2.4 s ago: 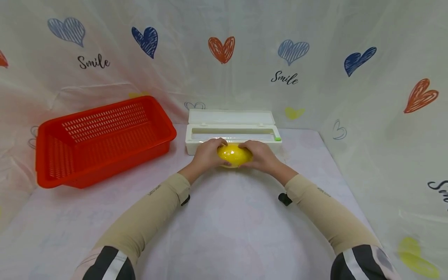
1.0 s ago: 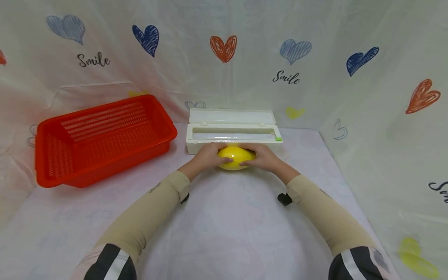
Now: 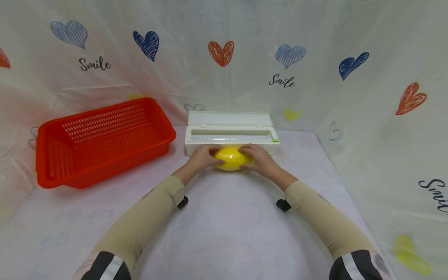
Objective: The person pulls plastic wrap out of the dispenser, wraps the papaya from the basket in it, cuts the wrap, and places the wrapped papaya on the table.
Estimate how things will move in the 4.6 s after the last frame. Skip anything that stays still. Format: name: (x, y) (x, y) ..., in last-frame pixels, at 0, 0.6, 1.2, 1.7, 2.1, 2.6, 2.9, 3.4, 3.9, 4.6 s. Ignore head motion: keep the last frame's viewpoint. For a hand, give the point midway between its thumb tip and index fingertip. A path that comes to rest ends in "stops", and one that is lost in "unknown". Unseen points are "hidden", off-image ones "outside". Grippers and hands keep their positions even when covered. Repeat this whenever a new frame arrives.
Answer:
left hand: (221, 155) (227, 162) (224, 160) (226, 157) (227, 157) (226, 157) (229, 159) (230, 160) (233, 159) (236, 155)
right hand: (237, 159) (236, 159) (234, 160) (235, 158) (236, 157) (237, 159) (238, 160) (241, 161) (265, 148) (271, 139)

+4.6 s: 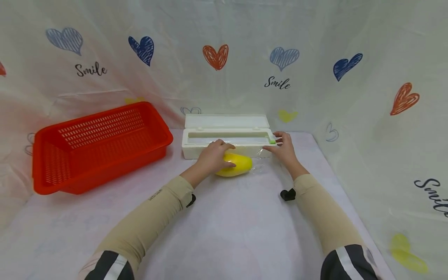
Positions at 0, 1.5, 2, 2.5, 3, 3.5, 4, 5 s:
green sliding cutter: (272, 142) (274, 141) (275, 140) (272, 139) (257, 142) (237, 142) (215, 143) (186, 143)
left hand: (233, 158) (271, 141) (272, 143) (269, 143) (255, 144) (236, 144) (212, 143) (185, 144)

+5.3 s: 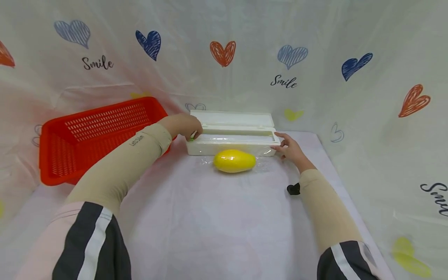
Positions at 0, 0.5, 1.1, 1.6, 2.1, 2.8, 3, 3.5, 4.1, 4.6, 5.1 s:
left hand: (190, 139) (215, 143) (221, 145) (221, 145) (220, 145) (220, 145) (221, 145) (222, 146) (221, 148) (223, 154) (226, 161)
right hand: (272, 139) (272, 139) (273, 140) (274, 135) (242, 143) (239, 146) (239, 146) (238, 147) (235, 159) stops

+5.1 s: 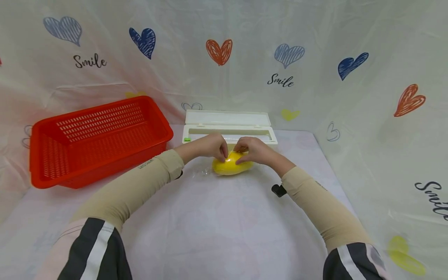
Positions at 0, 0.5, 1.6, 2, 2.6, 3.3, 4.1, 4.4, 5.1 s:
yellow papaya: (232, 163) (232, 164) (232, 164) (233, 165) (233, 166) (232, 167) (233, 167) (233, 168) (228, 185)
clear plastic wrap sheet: (232, 163) (232, 164) (231, 164) (232, 165) (232, 166) (231, 167) (232, 167) (232, 168) (228, 187)
left hand: (223, 161) (224, 163) (227, 161) (228, 162) (228, 163) (229, 164) (228, 165) (226, 166) (223, 181)
right hand: (233, 159) (233, 160) (233, 160) (237, 157) (236, 161) (237, 171) (235, 183) (241, 183) (231, 178)

